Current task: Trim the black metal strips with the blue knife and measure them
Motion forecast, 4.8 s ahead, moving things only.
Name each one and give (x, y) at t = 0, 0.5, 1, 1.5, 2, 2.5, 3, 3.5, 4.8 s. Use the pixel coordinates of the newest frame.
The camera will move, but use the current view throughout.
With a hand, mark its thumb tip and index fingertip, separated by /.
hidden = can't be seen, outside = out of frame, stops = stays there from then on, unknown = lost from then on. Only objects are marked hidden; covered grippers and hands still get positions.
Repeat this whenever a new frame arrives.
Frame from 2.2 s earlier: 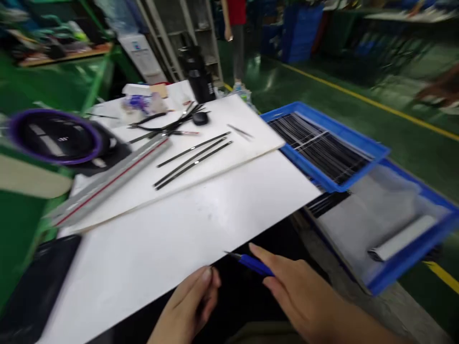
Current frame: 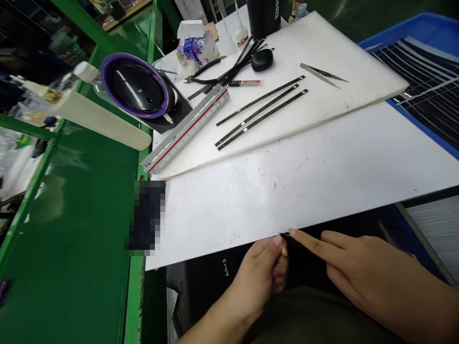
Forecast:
blue utility knife: (296, 239) (294, 238) (301, 239) (323, 244) (315, 243) (322, 246) (308, 241) (299, 243) (298, 243)
black metal strip: (283, 243) (281, 243) (276, 280) (276, 283) (276, 290) (278, 291) (268, 275) (266, 292) (264, 301)
left hand: (280, 235)/(284, 254) (280, 236)/(283, 255) (285, 236)/(286, 253) (285, 234)/(287, 252) (285, 234)/(286, 253) (286, 234)/(288, 253) (276, 243)/(285, 265) (276, 237)/(277, 257) (276, 238)/(274, 257)
right hand: (328, 259)/(290, 234) (326, 259)/(289, 234) (330, 257)/(290, 228) (326, 258)/(291, 229) (328, 259)/(292, 228) (324, 261)/(291, 228) (335, 266)/(295, 227) (323, 264)/(285, 232) (318, 262)/(286, 230)

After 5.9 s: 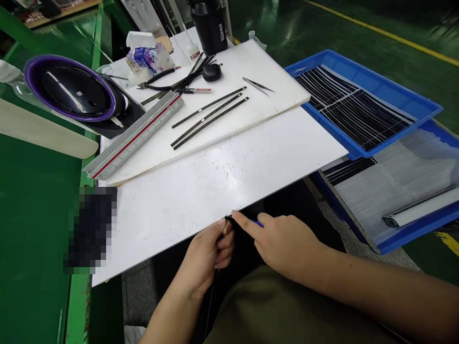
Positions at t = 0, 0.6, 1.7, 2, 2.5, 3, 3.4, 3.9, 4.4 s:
black metal strip: (214, 274) (215, 270) (211, 262) stops

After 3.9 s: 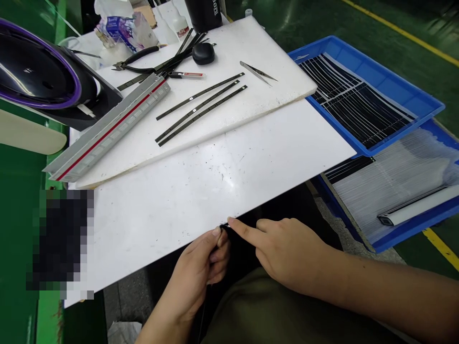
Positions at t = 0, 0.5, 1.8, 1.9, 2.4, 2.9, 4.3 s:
blue utility knife: (247, 230) (251, 231) (240, 241) (237, 240) (242, 231) (239, 231) (251, 235)
black metal strip: (207, 286) (206, 286) (205, 294) (204, 293) (203, 291) (201, 292) (200, 298)

